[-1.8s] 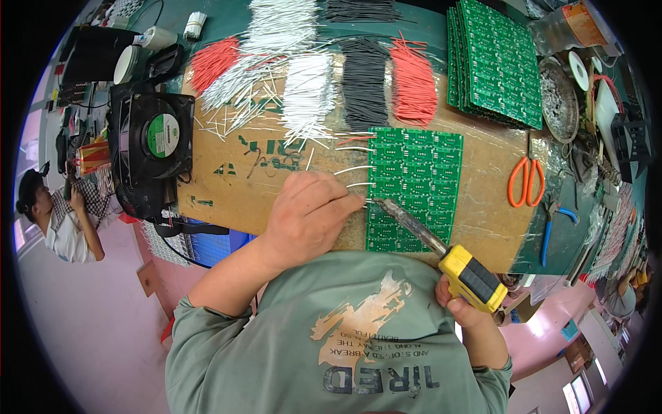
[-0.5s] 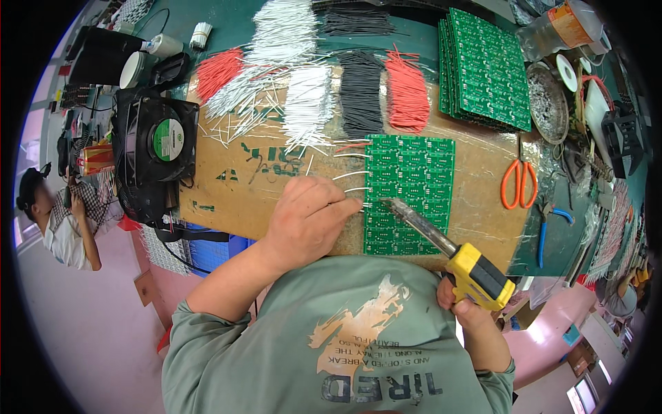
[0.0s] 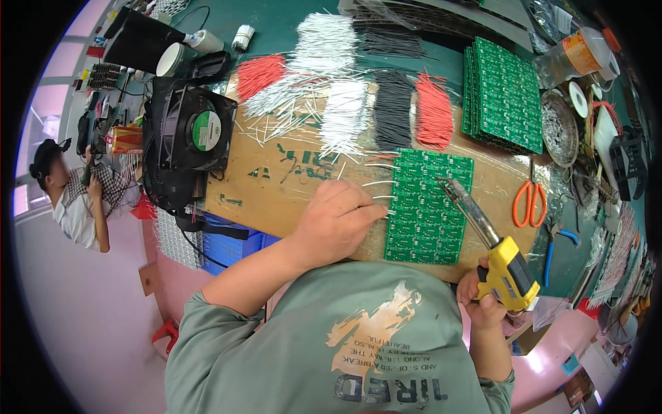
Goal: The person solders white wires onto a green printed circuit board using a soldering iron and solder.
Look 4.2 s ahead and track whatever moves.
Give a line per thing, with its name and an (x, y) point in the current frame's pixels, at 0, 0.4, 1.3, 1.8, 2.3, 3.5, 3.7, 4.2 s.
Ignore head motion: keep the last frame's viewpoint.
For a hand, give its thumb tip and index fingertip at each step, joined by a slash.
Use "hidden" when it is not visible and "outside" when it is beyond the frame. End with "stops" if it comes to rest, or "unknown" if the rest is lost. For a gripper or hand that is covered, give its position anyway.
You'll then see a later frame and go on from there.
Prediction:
yellow soldering gun: (506, 268) (504, 266) (513, 264) (513, 266) (515, 266) (479, 301) stops
black square fan: (201, 130) (201, 130) (202, 131) (208, 148) (217, 166) (215, 159) stops
short white wire: hidden hidden (194, 131) (198, 156) (213, 180) (385, 227) stops
left hand: (368, 219)/(381, 211) (367, 216)/(380, 210) (186, 137)/(185, 126) (188, 165)/(187, 152) (198, 189)/(198, 176) (363, 235)/(381, 225) stops
right hand: (480, 303)/(475, 253) (479, 301)/(473, 250) (490, 298)/(481, 251) (491, 299)/(481, 251) (491, 299)/(482, 251) (455, 328)/(452, 309) (451, 329)/(449, 306) (450, 329)/(449, 294)

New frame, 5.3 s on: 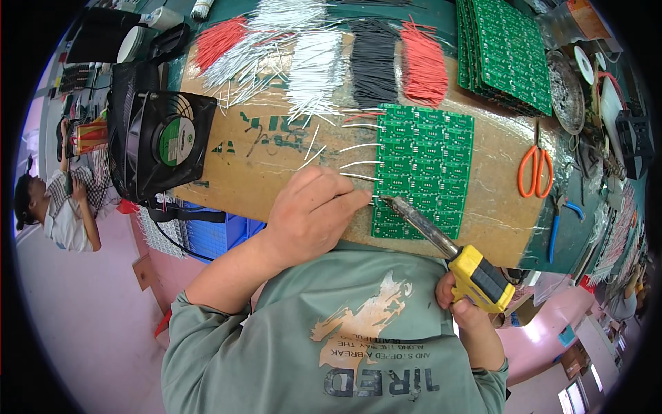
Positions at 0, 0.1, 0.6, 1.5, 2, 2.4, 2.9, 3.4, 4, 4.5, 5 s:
yellow soldering gun: (475, 274) (478, 276) (488, 284) (472, 286) (470, 283) (475, 285) (479, 288) (473, 293) (471, 289) (470, 288) (489, 287)
short white wire: (374, 196) (374, 196) (373, 196) (358, 196) stops
short white wire: hidden hidden hidden (376, 215) (375, 215) (375, 215) (374, 215) (360, 216) stops
left hand: (348, 209)/(366, 193) (349, 208)/(368, 193) (351, 204)/(368, 193) (348, 216)/(369, 206) (350, 211)/(369, 205) (351, 211)/(370, 204) (351, 215)/(369, 204) (346, 229)/(363, 219) (351, 228)/(367, 218) stops
right hand: (450, 310)/(442, 276) (453, 311)/(444, 277) (462, 324)/(455, 275) (445, 314)/(445, 293) (443, 312)/(443, 289) (449, 316)/(447, 277) (452, 317)/(448, 288) (449, 320)/(449, 304) (446, 319)/(445, 301) (446, 318)/(443, 303) (465, 321)/(457, 270)

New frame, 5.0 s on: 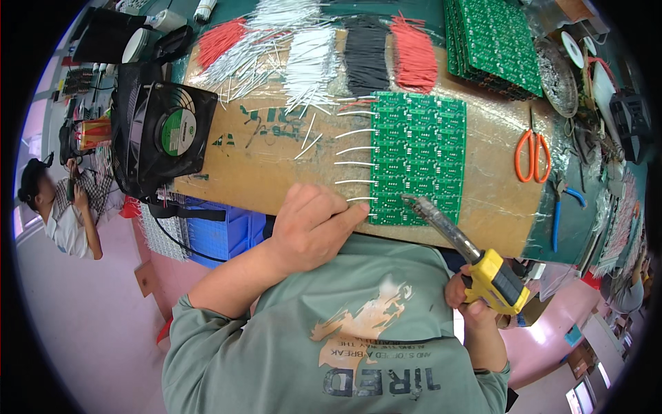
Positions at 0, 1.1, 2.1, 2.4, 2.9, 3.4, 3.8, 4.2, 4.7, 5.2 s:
yellow soldering gun: (493, 277) (576, 207) (577, 206) (577, 204) (577, 203) (576, 206) (576, 206) (575, 207) (572, 213) (505, 215)
short white wire: (370, 214) (353, 215) stops
left hand: (350, 217)/(364, 208) (310, 148)/(303, 127) (305, 97)/(297, 102) (305, 97)/(297, 105) (303, 99)/(298, 100) (327, 87)/(325, 80) (351, 52)/(354, 43) (349, 54)/(347, 58) (352, 79)/(368, 62) (342, 146)/(365, 121)
right hand: (470, 313)/(460, 262) (559, 223)/(551, 185) (559, 224)/(550, 182) (560, 222)/(551, 180) (560, 222)/(550, 180) (559, 224)/(550, 182) (559, 224)/(550, 183) (558, 224)/(549, 183) (554, 232)/(546, 189) (484, 264)/(465, 202)

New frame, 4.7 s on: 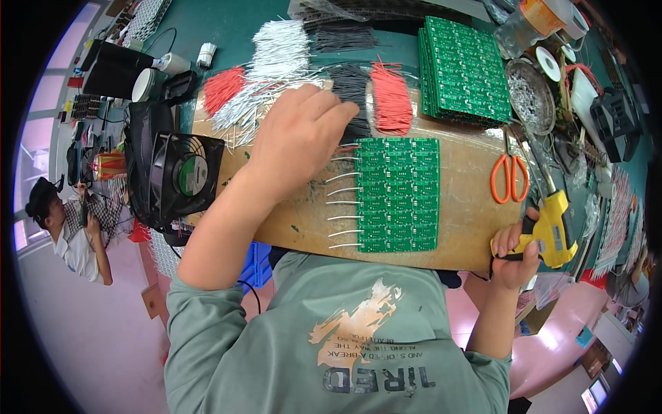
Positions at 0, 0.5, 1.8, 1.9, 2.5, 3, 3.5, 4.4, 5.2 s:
yellow soldering gun: (553, 225) (483, 236) (474, 233) (474, 233) (470, 232) (477, 234) (475, 232) (535, 228) hidden
left hand: (339, 126)/(351, 111) (333, 185)/(351, 164) (335, 184)/(351, 167) (336, 183)/(350, 168) (336, 184)/(351, 168) (335, 184)/(350, 167) (336, 182)/(350, 167) (332, 179)/(349, 165) (333, 186)/(349, 170)
right hand: (535, 246)/(528, 205) (461, 281)/(447, 226) (453, 271)/(439, 242) (454, 270)/(438, 242) (449, 271)/(438, 239) (457, 269)/(441, 232) (454, 269)/(442, 230) (509, 272)/(502, 211) unknown

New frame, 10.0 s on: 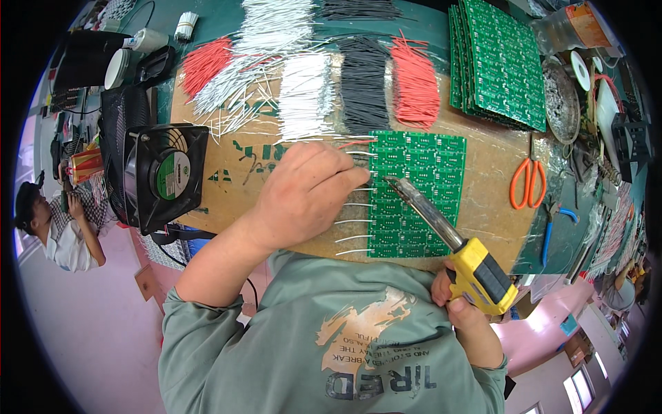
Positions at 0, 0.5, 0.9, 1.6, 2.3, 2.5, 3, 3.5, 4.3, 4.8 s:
yellow soldering gun: (478, 272) (473, 278) (470, 278) (468, 277) (475, 280) (475, 280) (474, 286) (468, 286) (466, 285) (473, 287)
left hand: (346, 187)/(364, 175) (343, 214)/(362, 193) (341, 206)/(364, 192) (340, 205)/(364, 192) (339, 204)/(365, 190) (340, 204)/(364, 190) (341, 220)/(357, 201) (345, 225)/(360, 207) stops
right hand: (446, 304)/(445, 265) (444, 306)/(443, 293) (437, 306)/(440, 300) (435, 306)/(440, 298) (446, 308)/(442, 289) (446, 309)/(443, 292) (444, 313)/(448, 303) (435, 314)/(443, 308) (434, 313)/(441, 307) (442, 314)/(444, 306)

